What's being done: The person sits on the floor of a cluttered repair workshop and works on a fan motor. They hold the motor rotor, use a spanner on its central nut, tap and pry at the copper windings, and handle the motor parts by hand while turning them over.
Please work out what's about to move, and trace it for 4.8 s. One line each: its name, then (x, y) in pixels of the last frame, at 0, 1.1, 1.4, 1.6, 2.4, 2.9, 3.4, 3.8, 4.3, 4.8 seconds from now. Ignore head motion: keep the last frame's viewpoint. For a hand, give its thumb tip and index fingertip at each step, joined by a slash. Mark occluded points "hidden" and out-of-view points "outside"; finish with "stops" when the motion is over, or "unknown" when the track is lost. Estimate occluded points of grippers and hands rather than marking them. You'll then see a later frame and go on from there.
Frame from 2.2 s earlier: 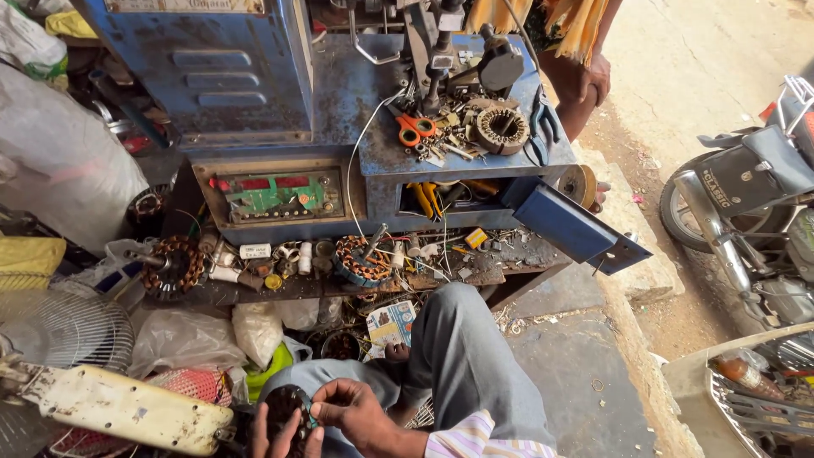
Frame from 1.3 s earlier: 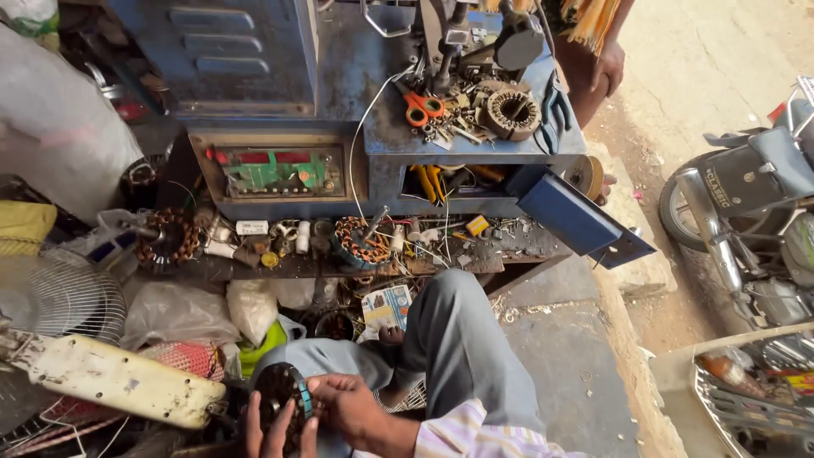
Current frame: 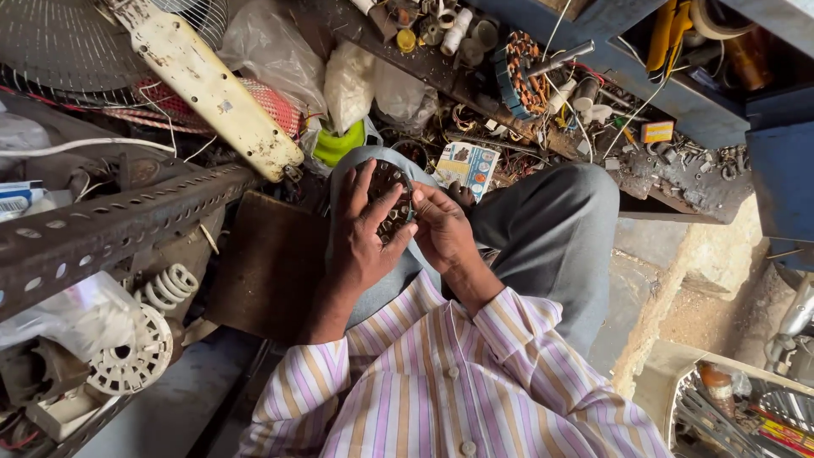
copper-wound stator with blue rim and shaft: (523, 75) (523, 75) (523, 75) (523, 75) (523, 75) (523, 75) (523, 75) (523, 75) (528, 57) (549, 98)
left hand: (416, 230)/(400, 187) (421, 228)/(399, 180) (423, 229)/(398, 183) (421, 235)/(399, 184) (391, 207)/(389, 185) (401, 210)/(393, 180) (424, 223)/(393, 178) (422, 217)/(396, 175) (548, 79)/(556, 52) (560, 78)/(569, 62)
right hand: (419, 192)/(410, 186) (420, 184)/(404, 187) (418, 183)/(406, 184) (415, 186)/(406, 186) (413, 182)/(401, 177) (415, 181)/(405, 176) (409, 178)/(405, 170) (425, 181)/(416, 178) (412, 191)/(398, 188) (417, 186)/(406, 186)

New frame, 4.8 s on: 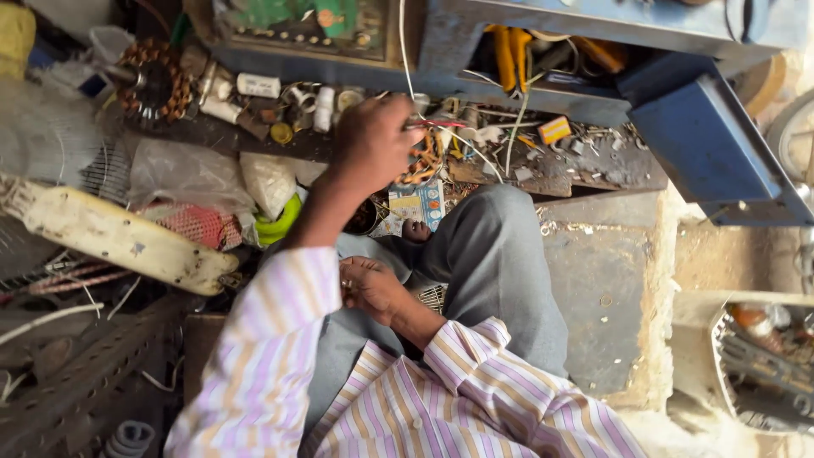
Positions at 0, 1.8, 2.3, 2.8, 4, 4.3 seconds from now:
dark slotted motor core with blue rim and shaft: hidden (322, 345) (322, 345) (322, 345) (334, 315) (334, 316)
right hand: (342, 266)/(334, 269) (406, 255)/(400, 246) (451, 226)/(440, 221) (614, 238)/(615, 236) (362, 199)/(365, 189) (362, 194)/(366, 189)

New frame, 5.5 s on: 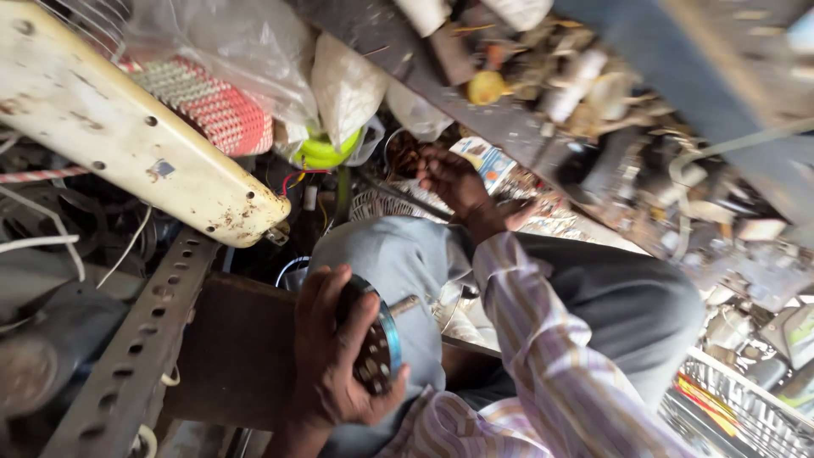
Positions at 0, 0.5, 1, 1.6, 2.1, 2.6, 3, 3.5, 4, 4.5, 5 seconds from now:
dark slotted motor core with blue rim and shaft: (369, 336) (364, 325) (364, 341) (387, 358) (374, 343) (377, 343) (378, 343) (391, 335) (387, 338) (376, 339) (364, 331)
left hand: (404, 364)/(367, 294) (430, 411)/(393, 352) (448, 435)/(429, 393) outside (422, 444)/(418, 430) outside/(398, 426) (433, 451)/(424, 417) outside/(442, 429) (465, 456)/outside outside (452, 456)/(428, 434)
right hand: (435, 162)/(426, 152) (581, 209)/(571, 198) (744, 226)/(758, 216) (480, 438)/(450, 385) (436, 436)/(412, 382) (439, 439)/(422, 395) (441, 450)/(421, 400) (448, 347)/(428, 338) (445, 342)/(423, 328) (457, 426)/(434, 406) (446, 388)/(418, 370)

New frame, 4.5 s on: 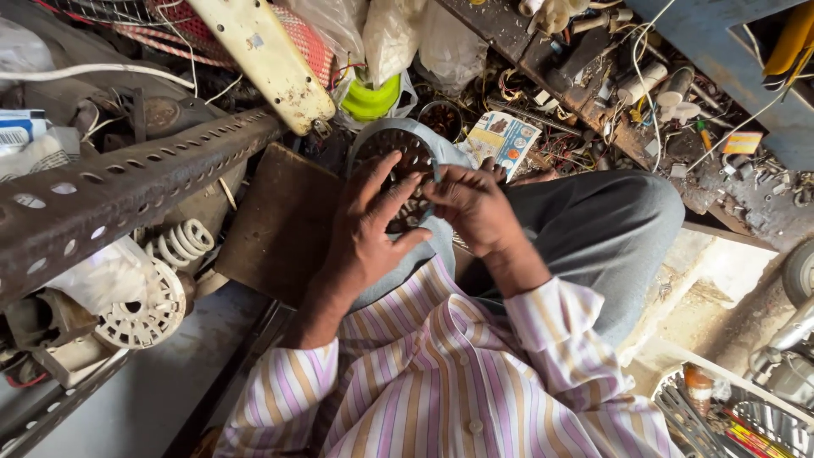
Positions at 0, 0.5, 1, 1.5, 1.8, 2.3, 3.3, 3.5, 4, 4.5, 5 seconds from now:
dark slotted motor core with blue rim and shaft: (396, 178) (390, 176) (400, 172) (395, 179) (393, 178) (395, 176) (399, 184) (399, 180) (395, 180) (398, 180) (358, 148)
left hand: (429, 241)/(415, 177) (425, 225)/(411, 179) (431, 217)/(417, 165) (422, 224)/(416, 155) (428, 215)/(425, 164) (428, 211)/(420, 168) (431, 215)/(414, 167) (434, 214)/(413, 155) (432, 217)/(425, 174) (433, 218)/(413, 160) (375, 152)/(364, 118)
right hand: (432, 189)/(421, 179) (433, 176)/(417, 170) (434, 173)/(425, 165) (442, 159)/(422, 153) (441, 171)/(430, 168) (437, 169)/(440, 160) (436, 176)/(425, 166) (442, 170)/(427, 160) (445, 175)/(434, 172) (442, 164)/(433, 165) (612, 215)/(604, 215)

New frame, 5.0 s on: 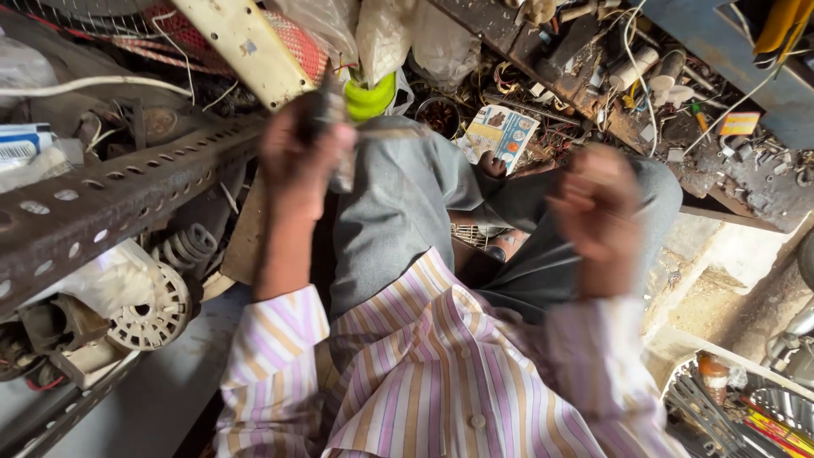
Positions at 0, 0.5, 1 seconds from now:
dark slotted motor core with blue rim and shaft: (331, 130) (325, 126) (386, 145)
left hand: (347, 131)/(334, 99) (306, 113)/(309, 79) (360, 124)/(368, 83)
right hand: (603, 172)/(595, 173) (525, 278)/(519, 240) (495, 132)/(497, 102)

